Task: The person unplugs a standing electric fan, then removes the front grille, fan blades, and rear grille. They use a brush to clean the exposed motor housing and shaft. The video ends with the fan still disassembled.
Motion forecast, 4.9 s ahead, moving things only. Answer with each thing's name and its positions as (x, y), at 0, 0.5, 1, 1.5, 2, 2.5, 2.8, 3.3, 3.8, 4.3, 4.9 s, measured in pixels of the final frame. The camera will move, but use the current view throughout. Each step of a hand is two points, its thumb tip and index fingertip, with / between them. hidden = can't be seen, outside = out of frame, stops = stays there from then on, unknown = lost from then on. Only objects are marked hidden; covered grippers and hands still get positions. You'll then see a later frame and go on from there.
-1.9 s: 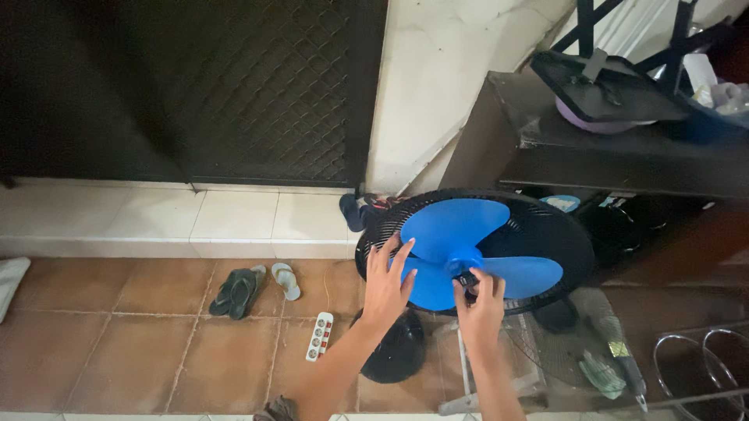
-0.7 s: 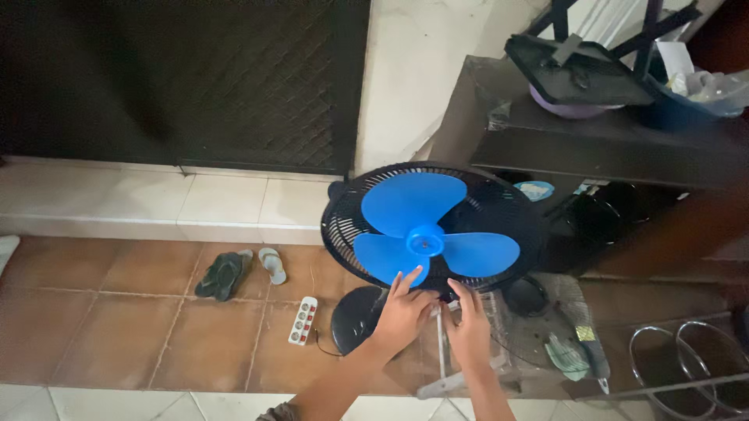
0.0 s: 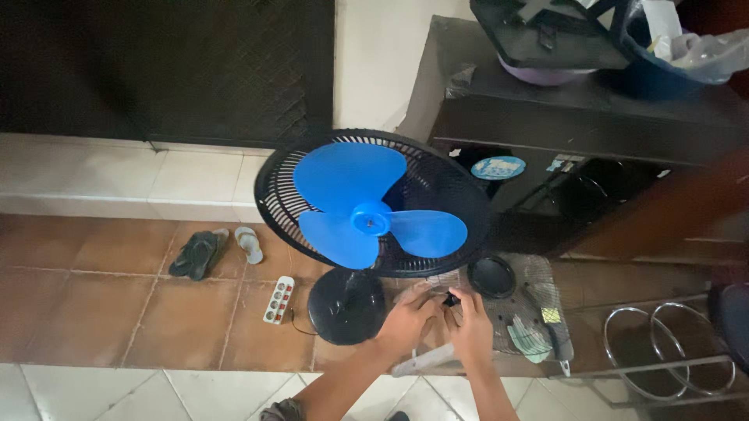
small black blade cap nut: (451, 299) (473, 313) (481, 315) (480, 311) stops
left hand: (428, 322)/(439, 298) (455, 329)/(464, 308) (454, 330)/(463, 308) (445, 325)/(453, 290) (410, 324)/(419, 291) (367, 289)/(367, 258) (337, 261)/(327, 228) (314, 226)/(296, 192) (310, 206)/(291, 176) (277, 195)/(264, 168) (265, 192)/(262, 168)
right hand: (446, 309)/(453, 289) (487, 325)/(480, 312) (496, 323)/(491, 309) (467, 312)/(479, 286) (435, 314)/(444, 288) (400, 293)/(406, 268) (375, 271)/(381, 249) (368, 246)/(381, 232) (368, 241)/(393, 228) (349, 237)/(381, 215) (357, 236)/(381, 206)

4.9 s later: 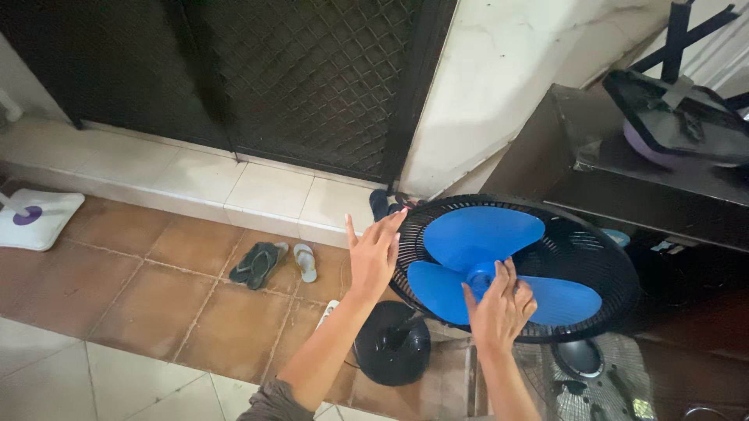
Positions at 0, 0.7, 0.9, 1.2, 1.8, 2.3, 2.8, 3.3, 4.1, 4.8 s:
left hand: (396, 234)/(403, 211) (386, 235)/(402, 210) (385, 237)/(403, 209) (385, 237)/(400, 210) (382, 241)/(394, 213) (384, 244)/(392, 215) (388, 246)/(390, 216) (392, 248)/(389, 215) (401, 245)/(397, 212) (402, 243)/(399, 212)
right hand: (466, 288)/(502, 263) (467, 290)/(505, 260) (466, 288)/(509, 260) (468, 285)/(513, 262) (469, 284)/(509, 261) (473, 289)/(501, 256) (476, 288)/(496, 257) (476, 290)/(495, 257) (487, 283)/(490, 255) (486, 281)/(492, 257)

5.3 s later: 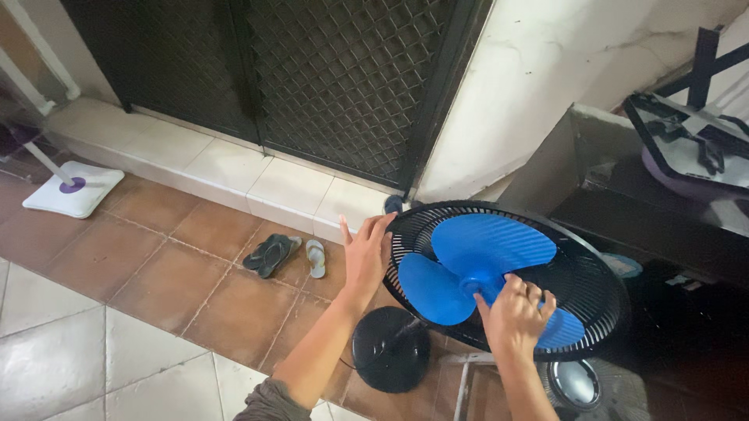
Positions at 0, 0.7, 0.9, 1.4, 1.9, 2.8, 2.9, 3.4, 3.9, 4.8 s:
left hand: (388, 234)/(394, 213) (383, 229)/(393, 214) (380, 232)/(393, 216) (382, 232)/(392, 211) (381, 235)/(395, 210) (433, 266)/(420, 242) (438, 271)/(417, 245) (461, 295)/(440, 262) (454, 292)/(442, 268) (434, 254)/(430, 238)

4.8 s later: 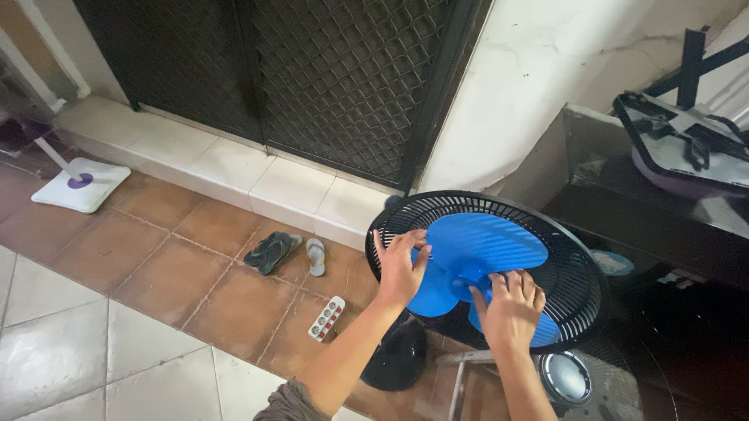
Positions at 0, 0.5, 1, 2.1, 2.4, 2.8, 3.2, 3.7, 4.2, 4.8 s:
blue three-blade fan propeller: (467, 281) (465, 286) (463, 288) (457, 291) (454, 301) (438, 309) (418, 298) (402, 301) (403, 317) (406, 304)
left hand: (428, 250)/(425, 234) (424, 249)/(419, 237) (423, 253)/(420, 246) (418, 262)/(412, 257) (409, 260)/(406, 251) (395, 250)/(396, 239) (369, 242)/(369, 234) (335, 248)/(336, 242) (363, 269)/(359, 260) (343, 257)/(339, 251)
right hand: (473, 290)/(495, 277) (472, 292)/(492, 277) (472, 293)/(492, 281) (480, 307)/(486, 299) (482, 302)/(483, 300) (462, 306)/(461, 300) (456, 294)/(456, 275) (487, 278)/(497, 270) (466, 282)/(470, 274) (422, 310)/(437, 295)

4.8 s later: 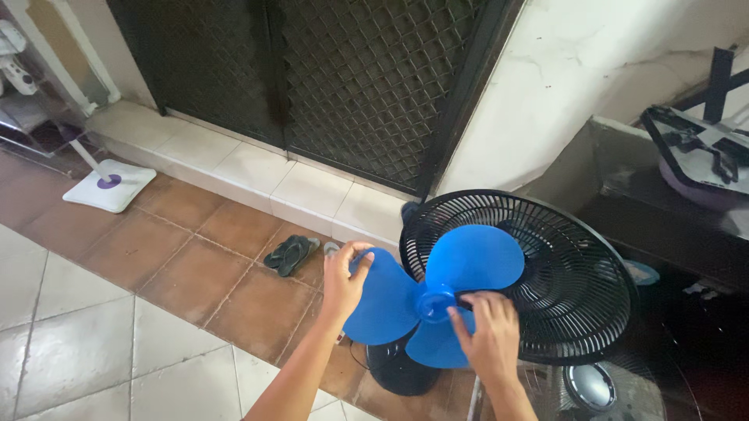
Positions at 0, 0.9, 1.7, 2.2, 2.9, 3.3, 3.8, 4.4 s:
blue three-blade fan propeller: (435, 304) (423, 307) (411, 303) (438, 340) outside outside outside (606, 402)
left hand: (373, 256)/(369, 250) (372, 286)/(364, 251) (395, 332)/(393, 287) (419, 360)/(418, 324) outside/(495, 415) outside outside (550, 415)/(541, 371)
right hand: (451, 311)/(466, 296) (416, 329)/(447, 296) (414, 327)/(429, 286) (440, 366)/(456, 322) outside/(534, 416) outside outside (596, 420)/(619, 388)

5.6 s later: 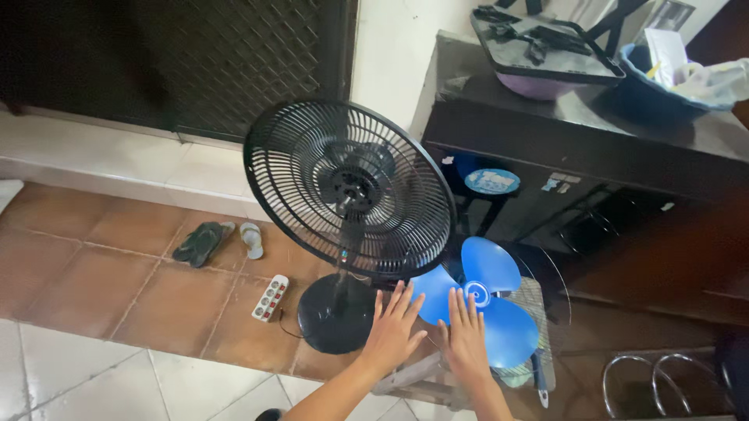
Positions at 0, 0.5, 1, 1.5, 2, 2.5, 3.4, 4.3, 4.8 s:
left hand: (425, 336)/(422, 295) (376, 293)/(358, 248) (343, 263)/(333, 221) (326, 240)/(326, 199) (314, 227)/(320, 193) (280, 183)/(262, 143) (260, 162)/(266, 136) stops
right hand: (439, 323)/(454, 292) (404, 293)/(423, 263) (369, 261)/(384, 228) (354, 237)/(367, 201) (349, 214)/(359, 185) (357, 210)/(363, 189) (370, 216)/(366, 190) (377, 216)/(356, 191) (347, 202)/(376, 194)

